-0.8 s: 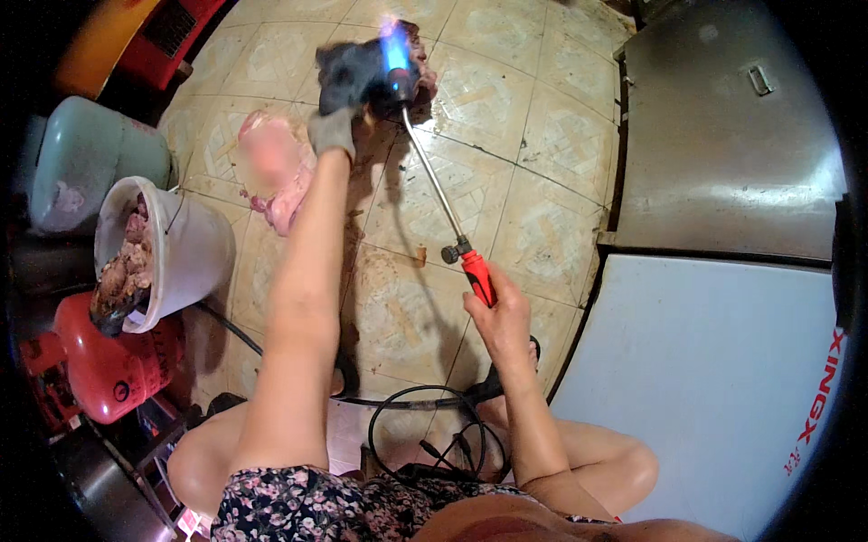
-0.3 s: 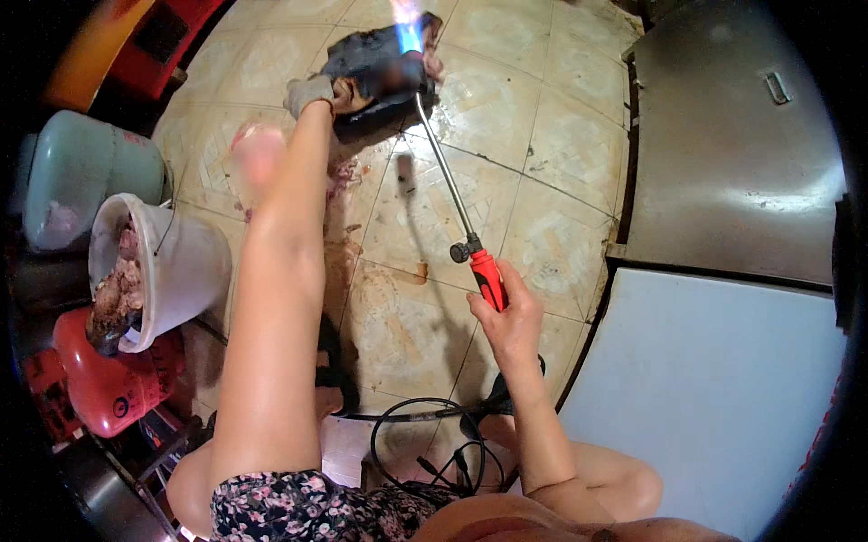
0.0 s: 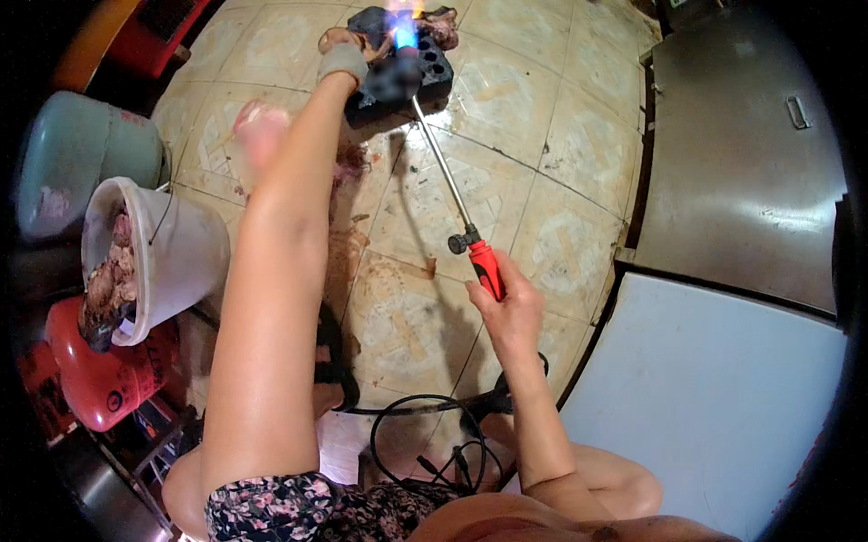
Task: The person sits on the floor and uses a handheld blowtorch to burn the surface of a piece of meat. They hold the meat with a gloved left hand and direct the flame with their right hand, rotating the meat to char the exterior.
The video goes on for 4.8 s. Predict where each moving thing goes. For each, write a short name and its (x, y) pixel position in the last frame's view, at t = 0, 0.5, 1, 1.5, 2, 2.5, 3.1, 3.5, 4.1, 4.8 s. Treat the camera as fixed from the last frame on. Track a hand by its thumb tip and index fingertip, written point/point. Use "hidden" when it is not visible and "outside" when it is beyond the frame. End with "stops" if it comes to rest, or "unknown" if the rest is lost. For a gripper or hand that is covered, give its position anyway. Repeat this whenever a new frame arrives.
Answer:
gas blowtorch with red handle: (452, 187) (426, 176) (427, 185) (405, 463) (380, 453) (392, 428) (381, 433) (373, 430) (376, 378) (405, 230)
left hand: (356, 64)/(352, 61) (258, 98)/(256, 83) outside/(468, 539) (538, 502)/(545, 480) (537, 497)/(546, 468) (541, 478)/(549, 446) (544, 478)/(575, 438) (541, 478)/(564, 440) (518, 444)/(526, 406) (442, 432)/(434, 400)
right hand: (476, 290)/(493, 258) (465, 277)/(478, 258) (471, 262)/(477, 242) unknown

